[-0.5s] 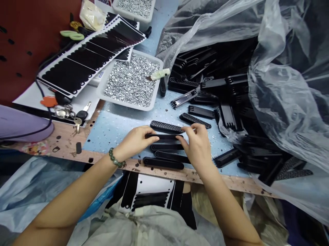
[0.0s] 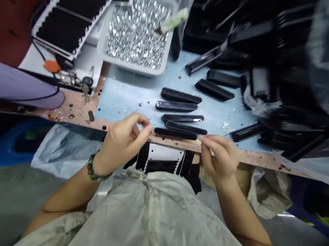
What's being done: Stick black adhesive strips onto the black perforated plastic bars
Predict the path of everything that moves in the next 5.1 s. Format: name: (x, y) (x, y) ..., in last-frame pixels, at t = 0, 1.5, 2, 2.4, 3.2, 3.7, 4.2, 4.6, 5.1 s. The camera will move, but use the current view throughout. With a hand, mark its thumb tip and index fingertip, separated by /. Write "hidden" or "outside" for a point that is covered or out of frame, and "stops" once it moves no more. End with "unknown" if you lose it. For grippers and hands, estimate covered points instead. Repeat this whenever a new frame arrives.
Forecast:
black perforated plastic bar: (181, 96) (173, 97) (170, 97) (172, 98) (171, 98) (176, 99) (177, 100) (181, 99) (186, 100)
black adhesive strip: hidden (171, 93) (168, 94) (170, 95) (169, 95) (175, 95) (176, 96) (181, 96) (187, 98)
left hand: (150, 130)/(149, 127) (165, 96)/(169, 87) (167, 95)/(169, 94) (166, 98)/(169, 94) (165, 99)/(169, 94) (168, 97)/(168, 97) (169, 96)/(168, 97) (170, 95)/(168, 96) (187, 123)/(184, 93)
right hand: (201, 148)/(199, 139) (170, 94)/(169, 93) (168, 96)/(168, 95) (174, 98)/(170, 94) (174, 97)/(169, 94) (187, 96)/(188, 96) (188, 97)/(189, 97) (191, 93)/(196, 89) (193, 99)/(190, 96)

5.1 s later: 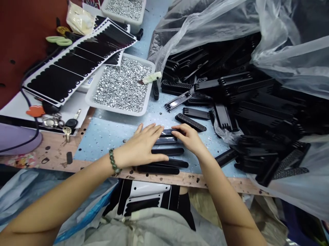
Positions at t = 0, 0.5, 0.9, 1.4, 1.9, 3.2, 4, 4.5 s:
black perforated plastic bar: (167, 133) (168, 144) (165, 144) (162, 145) (25, 205) hidden hidden hidden
black plastic bar with strip: (163, 141) (166, 148) (163, 150) (163, 150) (28, 211) hidden hidden hidden
black plastic bar with strip: (167, 150) (166, 152) (163, 153) (165, 153) (44, 208) hidden hidden hidden
black plastic bar with strip: (170, 162) (169, 159) (163, 161) (164, 161) (36, 222) hidden hidden hidden
black plastic bar with strip: (158, 169) (161, 167) (161, 167) (163, 169) (26, 241) hidden hidden hidden
black perforated plastic bar: (192, 122) (192, 122) (192, 122) (192, 122) (192, 122) (177, 129) (163, 157) (163, 157)
black perforated plastic bar: hidden hidden hidden hidden hidden hidden (191, 115) (165, 153)
black adhesive strip: (163, 140) (166, 148) hidden hidden hidden hidden hidden hidden
black adhesive strip: (167, 132) (168, 143) (164, 144) (162, 145) hidden hidden hidden hidden
left hand: (167, 158)/(164, 128) (161, 171)/(167, 138) (164, 168)/(166, 138) (162, 170)/(170, 137) outside/(25, 195) (119, 244)/(132, 202) (135, 170)/(138, 152) (168, 143)/(169, 124)
right hand: (173, 132)/(171, 129) (189, 141)/(181, 130) (162, 169)/(166, 148) (177, 157)/(175, 142) (197, 171)/(196, 158) (183, 138)/(179, 128) (195, 121)/(193, 110) (198, 109)/(195, 97)

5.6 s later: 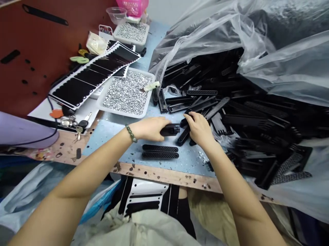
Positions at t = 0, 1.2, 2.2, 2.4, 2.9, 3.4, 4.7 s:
black perforated plastic bar: (167, 132) (155, 139) (160, 139) (159, 139) (161, 140) (162, 141) (163, 147)
black perforated plastic bar: (167, 127) (148, 131) (159, 133) (159, 133) (157, 134) (160, 133) (163, 142)
black perforated plastic bar: hidden (160, 123) (160, 123) (160, 123) (160, 123) (160, 123) (162, 136)
left hand: (163, 136)/(173, 124) (136, 131)/(137, 129) (139, 136)/(138, 133) (142, 140)/(141, 132) (139, 146)/(139, 135) (156, 144)/(158, 138) (160, 165)/(164, 131)
right hand: (194, 125)/(185, 115) (172, 140)/(166, 135) (181, 128)/(177, 128) (178, 140)/(178, 136) (178, 139)/(176, 135) (186, 126)/(184, 128) (169, 149)/(172, 134)

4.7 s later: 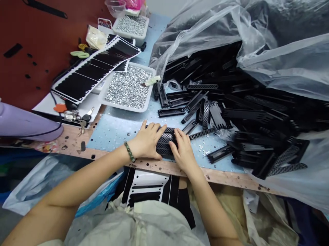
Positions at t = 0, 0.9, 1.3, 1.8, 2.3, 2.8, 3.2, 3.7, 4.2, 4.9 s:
white sheet of black adhesive strips: hidden (150, 189) (148, 191) (154, 193) (156, 190) (157, 189) (160, 187) (160, 184) (156, 190) (149, 182)
black adhesive strip: hidden hidden hidden hidden hidden hidden (152, 194) (153, 189) (151, 172) (148, 147)
left hand: (161, 157)/(165, 126) (134, 202)/(135, 199) (131, 201)/(130, 200) (141, 200)/(142, 198) (144, 198)/(147, 190) (146, 203)/(145, 184) (147, 197)/(142, 186) (147, 194)/(149, 189) (137, 196)/(145, 187) (143, 153)/(146, 146)
right hand: (170, 142)/(173, 128) (154, 203)/(149, 198) (174, 192)/(178, 185) (150, 209)/(145, 200) (148, 206)/(147, 198) (151, 203)/(148, 197) (153, 198)/(151, 193) (155, 195)/(150, 191) (182, 169)/(183, 161) (147, 153)/(146, 151)

